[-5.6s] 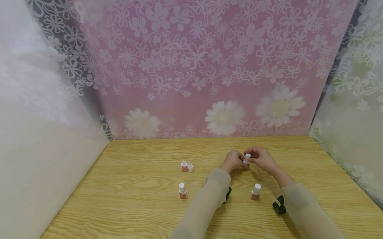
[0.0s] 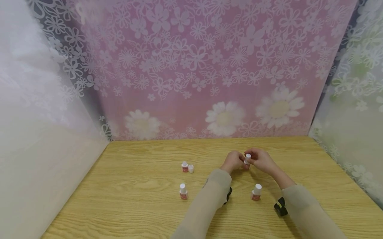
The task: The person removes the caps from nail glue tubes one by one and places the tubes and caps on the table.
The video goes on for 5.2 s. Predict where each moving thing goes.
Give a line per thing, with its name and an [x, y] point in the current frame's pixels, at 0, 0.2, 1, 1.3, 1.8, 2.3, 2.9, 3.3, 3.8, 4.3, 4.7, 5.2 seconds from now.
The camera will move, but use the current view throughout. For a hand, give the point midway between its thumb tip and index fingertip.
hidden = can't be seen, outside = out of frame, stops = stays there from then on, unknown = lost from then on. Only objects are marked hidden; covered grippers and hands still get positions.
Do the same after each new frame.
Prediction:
white nail glue cap with brush: [248, 157] [248, 156] [248, 156] [248, 156] [248, 156] [249, 153] [250, 150] [250, 149] stops
right hand: [250, 156] [249, 156] [249, 156] [249, 156] [250, 155] [251, 152] [252, 149] [252, 148] stops

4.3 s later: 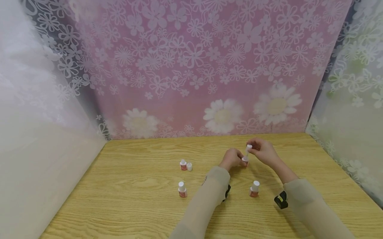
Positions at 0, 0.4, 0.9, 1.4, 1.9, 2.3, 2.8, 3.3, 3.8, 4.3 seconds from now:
white nail glue cap with brush: [249, 148] [250, 147] [251, 147] [253, 146] [255, 147] stops
right hand: [251, 146] [250, 146] [252, 144] [255, 143] [257, 144] [260, 145] stops

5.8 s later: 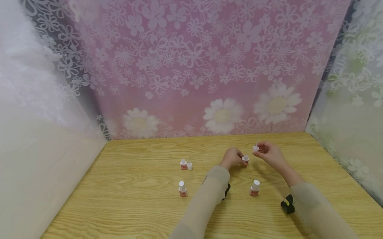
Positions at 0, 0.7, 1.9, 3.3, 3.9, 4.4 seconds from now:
white nail glue cap with brush: [256, 149] [253, 158] [251, 162] stops
left hand: [250, 162] [250, 162] [249, 162] [247, 152] [245, 151] [244, 157]
right hand: [258, 148] [256, 158] [254, 162] [256, 152] [259, 153] [255, 157]

